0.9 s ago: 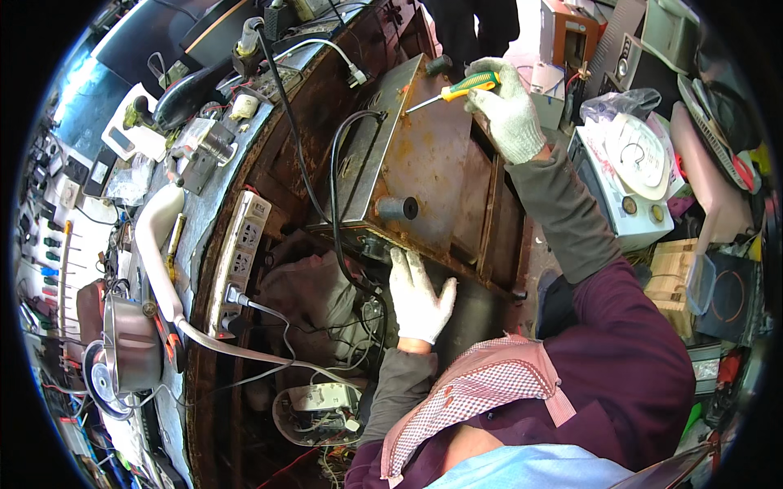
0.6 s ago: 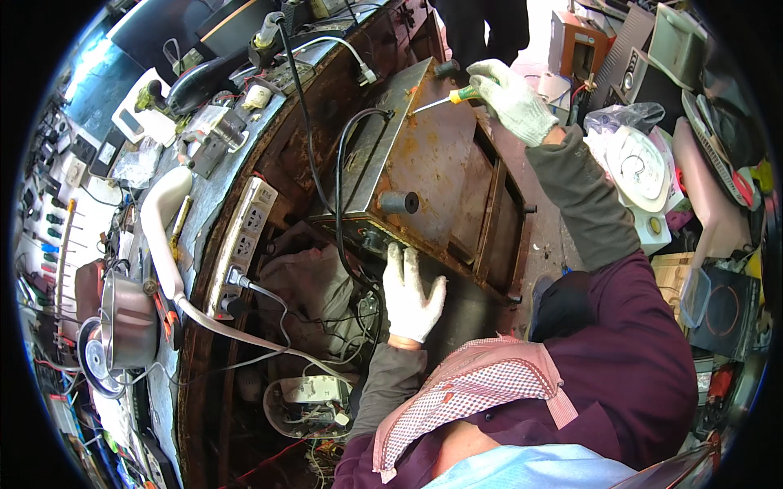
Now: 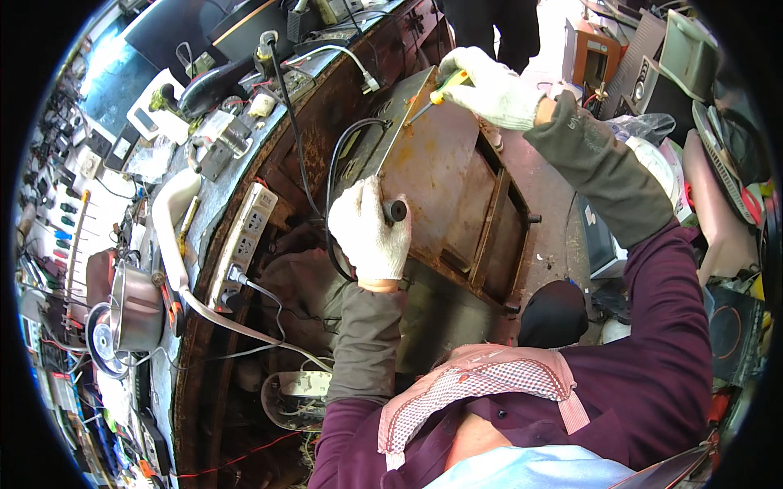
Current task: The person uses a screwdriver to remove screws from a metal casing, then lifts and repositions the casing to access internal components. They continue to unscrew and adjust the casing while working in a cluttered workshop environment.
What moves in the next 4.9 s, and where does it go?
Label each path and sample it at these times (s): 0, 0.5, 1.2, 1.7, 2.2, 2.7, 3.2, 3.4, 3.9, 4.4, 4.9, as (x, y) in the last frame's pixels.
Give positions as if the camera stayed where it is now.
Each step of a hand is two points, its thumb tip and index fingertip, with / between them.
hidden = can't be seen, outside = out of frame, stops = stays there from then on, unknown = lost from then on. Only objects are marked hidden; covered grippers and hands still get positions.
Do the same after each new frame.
yellow-green screwdriver: (438, 97) (442, 100) (448, 101) (448, 107) (448, 102) (447, 100) (448, 107) (493, 84) (468, 84) (432, 101) (440, 104)
rusty metal casing: (440, 196) (445, 191) (448, 196) (445, 196) (440, 195) (440, 197) (439, 198) (460, 207) (437, 213) (439, 210) (446, 203)
left hand: (396, 199)/(376, 178) (389, 200)/(380, 183) (391, 201)/(381, 181) (390, 198)/(380, 179) (397, 201)/(383, 180) (399, 202)/(383, 181) (400, 203)/(384, 181) (418, 202)/(403, 189) (408, 204)/(388, 183) (394, 207)/(379, 182) (402, 207)/(382, 179)
right hand: (444, 86)/(441, 74) (453, 94)/(451, 87) (460, 103)/(448, 96) (463, 106)/(448, 98) (458, 104)/(455, 102) (467, 92)/(459, 82) (470, 108)/(453, 99) (499, 75)/(486, 64) (479, 71)/(471, 69) (449, 91)/(444, 84) (447, 93)/(454, 92)

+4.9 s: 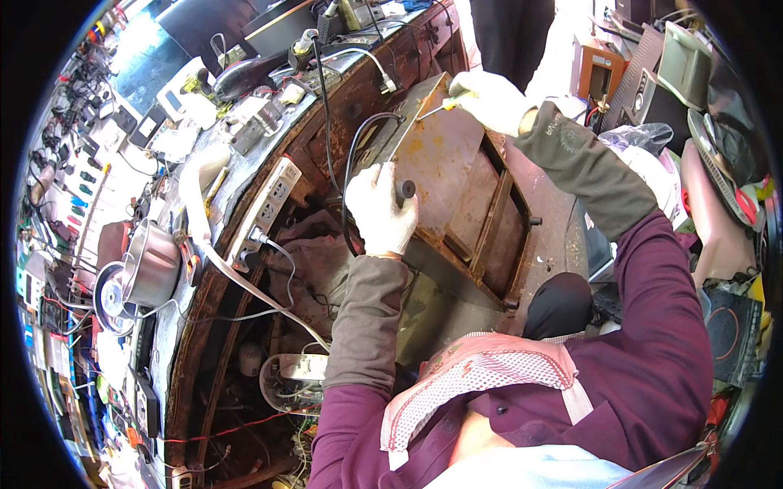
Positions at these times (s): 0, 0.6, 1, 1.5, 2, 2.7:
yellow-green screwdriver: (449, 104) (455, 105) (481, 166) (498, 157) (460, 195) (539, 116)
rusty metal casing: (450, 189) (464, 193) (446, 214) stops
left hand: (411, 191)/(395, 164) (411, 197)/(392, 161) (456, 192)/(469, 175) (508, 244)/(511, 212) (466, 223)/(480, 213) (405, 312)/(397, 293)
right hand: (455, 94)/(462, 95) (455, 91)/(460, 103) (472, 168)/(470, 169) (472, 157)/(482, 161) (451, 195)/(447, 203) (504, 120)/(510, 127)

